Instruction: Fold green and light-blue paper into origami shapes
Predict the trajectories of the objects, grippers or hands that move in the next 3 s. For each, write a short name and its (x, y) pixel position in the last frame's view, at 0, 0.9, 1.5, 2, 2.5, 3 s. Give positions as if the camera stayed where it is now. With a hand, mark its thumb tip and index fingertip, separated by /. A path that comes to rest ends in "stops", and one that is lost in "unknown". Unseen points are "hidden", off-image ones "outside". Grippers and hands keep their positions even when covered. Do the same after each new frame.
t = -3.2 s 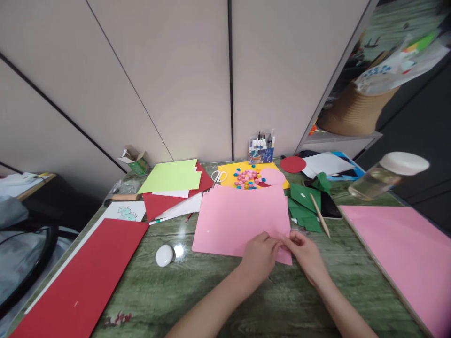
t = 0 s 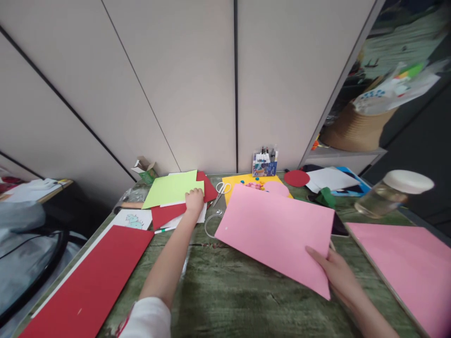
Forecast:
pink paper sheets: (276, 233) (294, 232) (331, 233) (320, 230) (341, 231) (344, 231)
lime green paper sheet: (173, 189) (253, 237) (279, 233) (272, 233) (286, 227) (288, 226)
small white paper sheet: (171, 204) (171, 204) (181, 190) (177, 188) (227, 287) (227, 287)
red paper sheet: (172, 212) (172, 212) (172, 212) (172, 212) (186, 196) (183, 191)
left hand: (206, 195)/(202, 191) (288, 289)/(288, 285) (179, 203)/(170, 193) (172, 190)/(170, 193) (173, 224)/(172, 215) (153, 218)/(161, 207)
right hand: (307, 248)/(303, 243) (294, 244)/(282, 240) (314, 256)/(308, 247) (306, 254)/(300, 248) (318, 252)/(314, 245) (320, 252)/(315, 245)

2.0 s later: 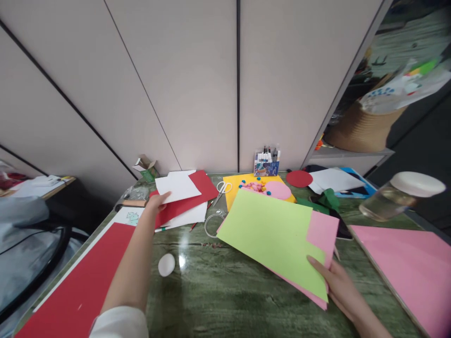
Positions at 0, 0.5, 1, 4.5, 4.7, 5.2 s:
pink paper sheets: (323, 232) (345, 234) (348, 234) (338, 220) (320, 213) (296, 198)
lime green paper sheet: (273, 235) (288, 228) (289, 227) (294, 193) (282, 187) (263, 174)
small white paper sheet: (178, 187) (161, 205) stops
red paper sheet: (185, 203) (184, 195) (180, 189) (284, 239) (283, 227) (275, 245)
red paper sheet with white fleck: (90, 280) (90, 280) (90, 280) hidden (209, 229) (245, 210)
left hand: (173, 189)/(170, 192) (173, 223)/(172, 214) (153, 217)/(161, 205) unknown
right hand: (308, 256)/(302, 250) (321, 255)/(316, 247) (323, 255)/(318, 247) (316, 252)/(313, 244) (292, 238)/(293, 230) (265, 235)/(268, 226)

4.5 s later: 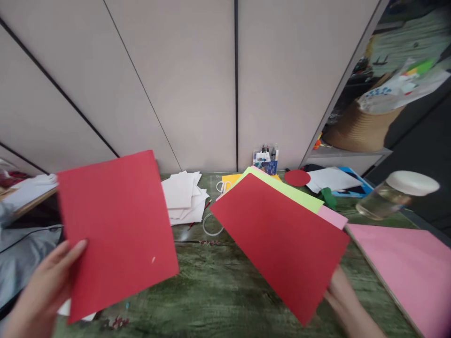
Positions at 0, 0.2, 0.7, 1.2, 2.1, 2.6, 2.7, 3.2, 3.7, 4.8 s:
pink paper sheets: (333, 218) (315, 211) (292, 197) (249, 235) (222, 169) hidden hidden hidden hidden hidden
lime green paper sheet: (290, 192) (278, 185) (260, 172) hidden hidden hidden hidden hidden hidden hidden
red paper sheet: (280, 237) (279, 225) (271, 243) (203, 151) hidden hidden hidden hidden hidden hidden
red paper sheet with white fleck: hidden (206, 227) (242, 207) (213, 204) (224, 208) (178, 196) (171, 194) (180, 199) (178, 197) (170, 191)
right hand: (311, 249)/(308, 242) (287, 236)/(288, 228) (261, 232)/(265, 223) (225, 248)/(223, 233) (248, 225)/(250, 213) (272, 241)/(270, 235) (274, 258)/(271, 252) (261, 274)/(256, 272) (258, 276)/(255, 277) (248, 268)/(246, 272)

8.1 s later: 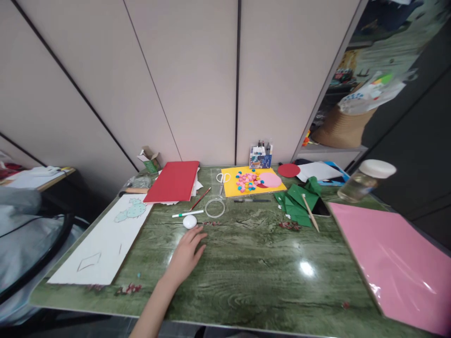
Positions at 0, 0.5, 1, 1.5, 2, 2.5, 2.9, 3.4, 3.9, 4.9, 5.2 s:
pink plastic-wrapped pack of colored paper: (396, 263) (332, 250) (273, 238) (253, 232) (244, 238) (239, 229) (239, 230) (237, 231) (236, 235) (233, 229) (233, 229)
left hand: (203, 245)/(208, 236) (219, 246)/(225, 234) (221, 226)/(220, 215) (212, 241)/(210, 230) (212, 243)/(211, 235) (211, 240)/(210, 232) (212, 240)/(210, 229) (212, 240)/(213, 237) (213, 241)/(213, 230) (213, 241)/(214, 233) (213, 242)/(213, 238)

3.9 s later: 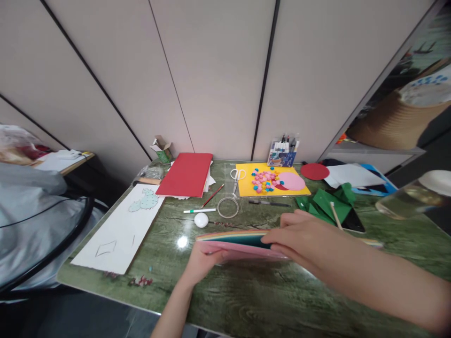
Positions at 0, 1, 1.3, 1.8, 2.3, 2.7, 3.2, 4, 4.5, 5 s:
light-blue paper sheet: hidden hidden hidden hidden hidden hidden hidden hidden (248, 242) (267, 234)
left hand: (228, 252)/(228, 237) (229, 251)/(229, 241) (229, 253)/(228, 246) (227, 254)/(227, 247) (228, 254)/(228, 246) (228, 256)/(228, 248) (227, 261)/(225, 251) (229, 257)/(229, 247) stops

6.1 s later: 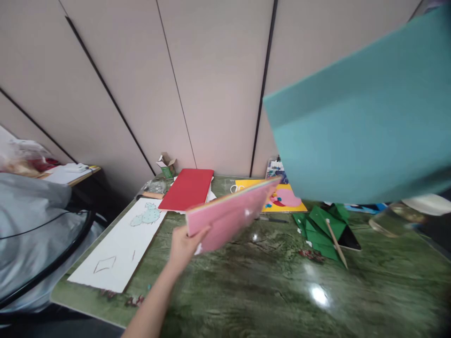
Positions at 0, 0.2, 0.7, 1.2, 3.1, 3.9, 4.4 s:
pink plastic-wrapped pack of colored paper: (231, 216) (198, 183) (184, 194) (165, 209) stops
light-blue paper sheet: hidden hidden hidden hidden (332, 223) (310, 246) (286, 305)
light-blue paper sheet: hidden hidden hidden hidden (194, 198) (192, 212) (192, 212)
left hand: (207, 229)/(201, 235) (179, 195)/(175, 193) unknown

